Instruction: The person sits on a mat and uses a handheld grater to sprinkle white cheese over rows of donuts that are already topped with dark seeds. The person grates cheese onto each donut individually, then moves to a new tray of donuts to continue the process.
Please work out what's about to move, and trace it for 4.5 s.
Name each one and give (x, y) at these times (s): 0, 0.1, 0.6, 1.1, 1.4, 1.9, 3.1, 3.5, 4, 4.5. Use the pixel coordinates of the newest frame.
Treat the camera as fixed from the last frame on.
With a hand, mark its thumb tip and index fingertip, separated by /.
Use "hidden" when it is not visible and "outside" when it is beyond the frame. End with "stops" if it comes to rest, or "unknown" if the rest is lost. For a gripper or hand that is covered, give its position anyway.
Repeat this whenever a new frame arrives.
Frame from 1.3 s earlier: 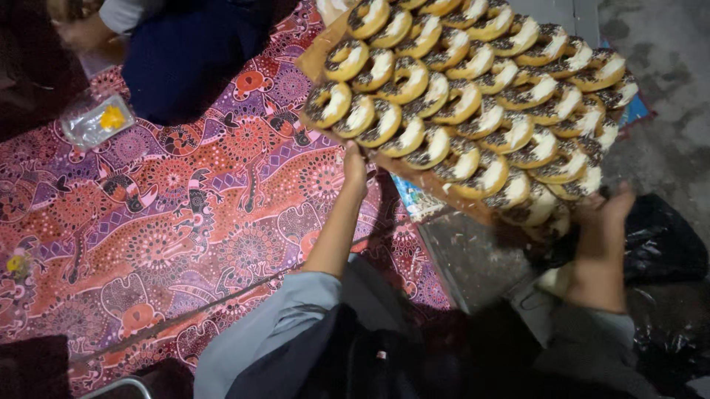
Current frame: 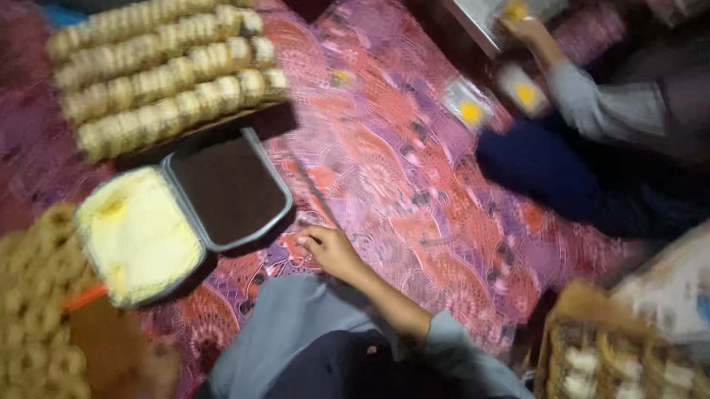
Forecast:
wooden board of plain donuts: (50, 316) (50, 316) (50, 316) (50, 316) outside outside outside outside (154, 203) (247, 167)
left hand: (189, 336)/(181, 338) (161, 380)/(156, 387) outside outside outside outside outside outside outside/(22, 291) (142, 212)/(163, 218)
right hand: (307, 237)/(304, 235) (259, 246)/(257, 244) (164, 273)/(171, 284) (128, 368)/(135, 363) outside/(156, 374) outside outside (148, 280)/(141, 270) (300, 261)/(293, 244) (356, 193)/(350, 187)

